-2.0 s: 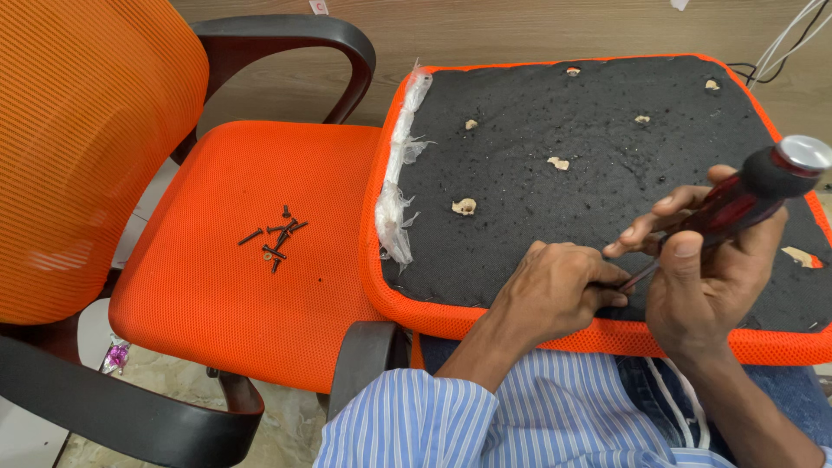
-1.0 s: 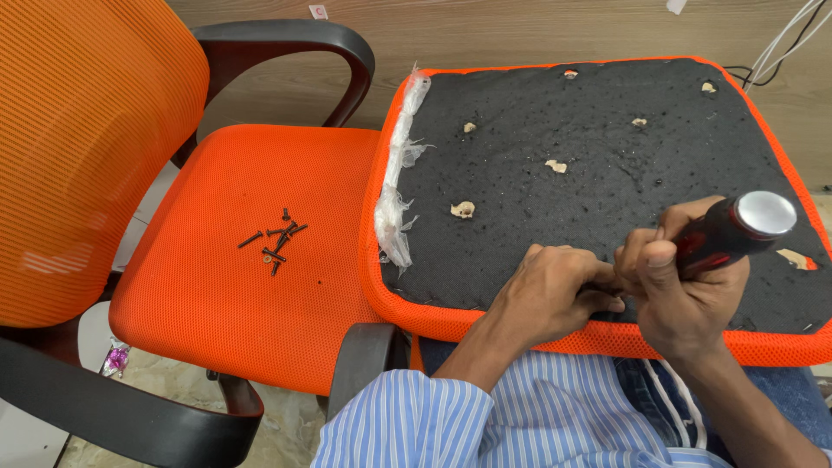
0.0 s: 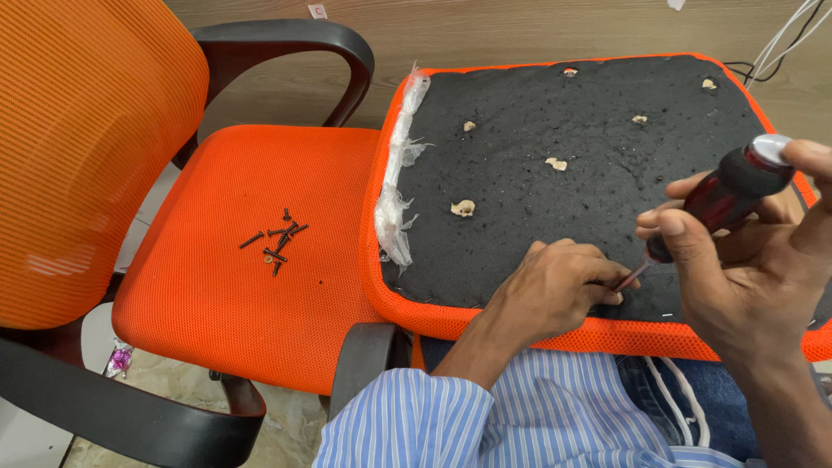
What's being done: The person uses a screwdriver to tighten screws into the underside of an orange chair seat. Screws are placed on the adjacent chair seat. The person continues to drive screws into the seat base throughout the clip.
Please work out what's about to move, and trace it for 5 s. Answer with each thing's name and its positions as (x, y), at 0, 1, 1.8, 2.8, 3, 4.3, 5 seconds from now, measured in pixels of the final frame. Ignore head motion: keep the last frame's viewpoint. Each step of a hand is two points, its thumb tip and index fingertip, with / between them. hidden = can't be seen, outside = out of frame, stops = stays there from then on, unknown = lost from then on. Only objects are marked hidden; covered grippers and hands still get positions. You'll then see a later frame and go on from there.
red and black screwdriver: (710, 204) (720, 200) (725, 214) (681, 239) (681, 232) (710, 196) (666, 233)
left hand: (620, 296)/(624, 291) (619, 291)/(622, 284) (612, 296)/(619, 284) (618, 311)/(612, 298) (620, 299)/(618, 294) (621, 291)/(608, 290) (612, 296)/(603, 291)
right hand: (676, 214)/(767, 160) (670, 195)/(702, 188) (672, 206)/(761, 189) (645, 249)/(649, 227) (653, 249)/(667, 204) (710, 232)/(697, 205) (706, 239)/(627, 251)

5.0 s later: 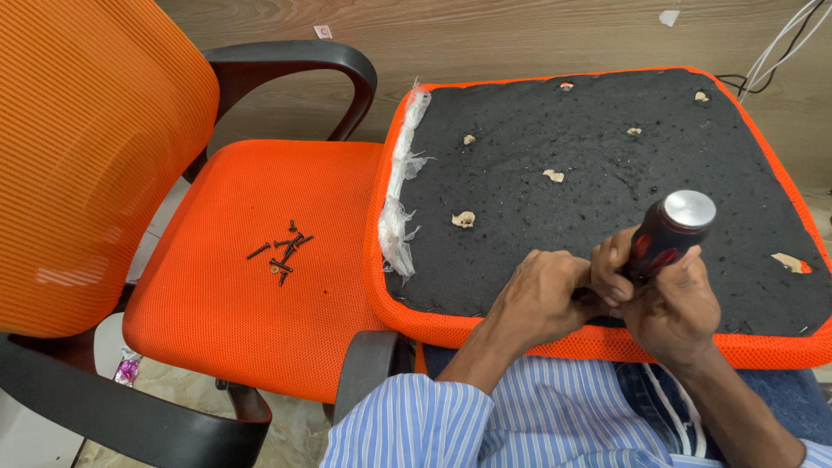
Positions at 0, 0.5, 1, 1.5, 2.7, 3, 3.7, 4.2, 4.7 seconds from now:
red and black screwdriver: (657, 247) (681, 212) (674, 213) (677, 219) (673, 220) (670, 226) (679, 222) (680, 215) (710, 242)
left hand: (608, 307)/(599, 302) (623, 312)/(610, 299) (621, 310)/(608, 301) (623, 313)/(609, 296) (625, 316)/(608, 295) (629, 309)/(614, 300) (631, 306)/(624, 291) (639, 309)/(618, 295) (642, 311)/(635, 291)
right hand: (693, 253)/(621, 264) (685, 248)/(667, 209) (711, 270)/(652, 220) (719, 260)/(652, 224) (698, 257)/(647, 226) (688, 251)/(640, 225) (689, 259)/(644, 224) (686, 244)/(665, 233) (686, 284)/(673, 242)

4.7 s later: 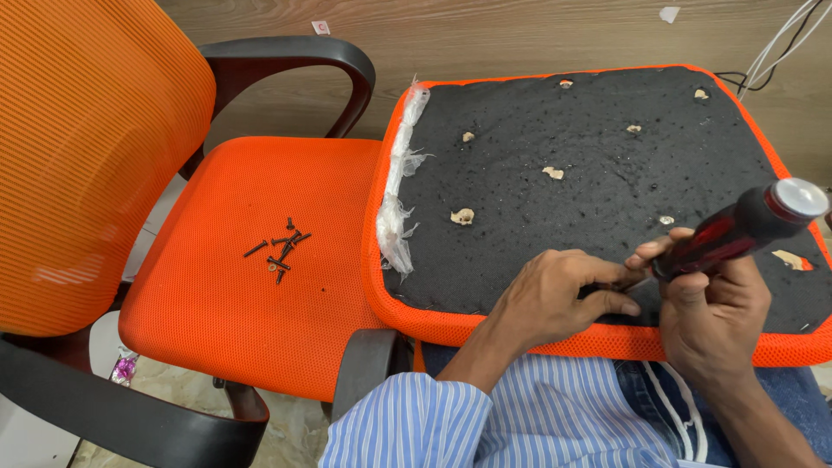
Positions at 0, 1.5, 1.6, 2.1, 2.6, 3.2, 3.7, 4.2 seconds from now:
red and black screwdriver: (712, 242) (714, 238) (720, 237) (703, 238) (693, 238) (693, 231) (704, 235) (688, 233)
right hand: (688, 284)/(675, 241) (702, 280)/(664, 250) (681, 290)/(664, 251) (696, 282)/(666, 253) (681, 276)/(657, 255) (685, 271)/(660, 247) (669, 283)/(665, 254) (666, 278)/(671, 250)

